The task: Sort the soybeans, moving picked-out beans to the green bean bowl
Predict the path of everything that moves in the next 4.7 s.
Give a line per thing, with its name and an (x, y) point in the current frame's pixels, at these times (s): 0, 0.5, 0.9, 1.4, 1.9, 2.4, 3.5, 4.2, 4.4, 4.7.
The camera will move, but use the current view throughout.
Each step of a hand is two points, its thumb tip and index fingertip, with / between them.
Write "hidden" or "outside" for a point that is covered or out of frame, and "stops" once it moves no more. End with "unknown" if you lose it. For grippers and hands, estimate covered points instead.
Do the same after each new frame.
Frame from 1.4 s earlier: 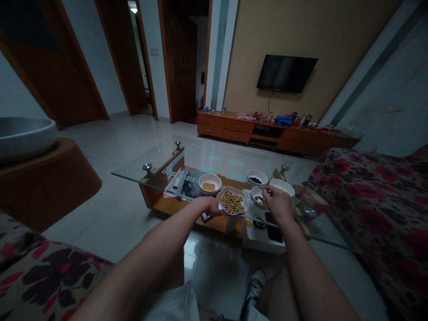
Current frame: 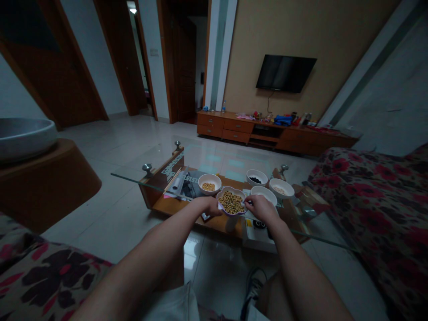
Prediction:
small bean-picking utensil: (244, 202) (243, 203) (244, 202) (244, 202) (243, 202) (242, 198) (236, 203) stops
right hand: (246, 203)/(245, 203) (245, 204)/(244, 205) (245, 203)/(244, 204) (245, 203)/(244, 204) (244, 203)/(243, 203) (244, 198)/(241, 196) (236, 204)/(235, 204) stops

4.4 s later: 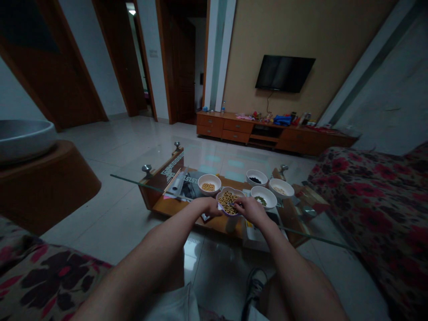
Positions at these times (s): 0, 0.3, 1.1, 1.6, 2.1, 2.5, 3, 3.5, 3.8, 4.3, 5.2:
small bean-picking utensil: (234, 204) (234, 204) (259, 196) (241, 200) stops
right hand: (235, 205)/(234, 205) (235, 205)/(234, 205) (258, 193)/(259, 193) (240, 203)/(239, 202) (243, 202)/(242, 203) (242, 203)/(240, 202) (242, 202)/(240, 202) (241, 203)/(240, 202) (241, 203)/(240, 203) (241, 204)/(241, 204) (243, 204)/(243, 206)

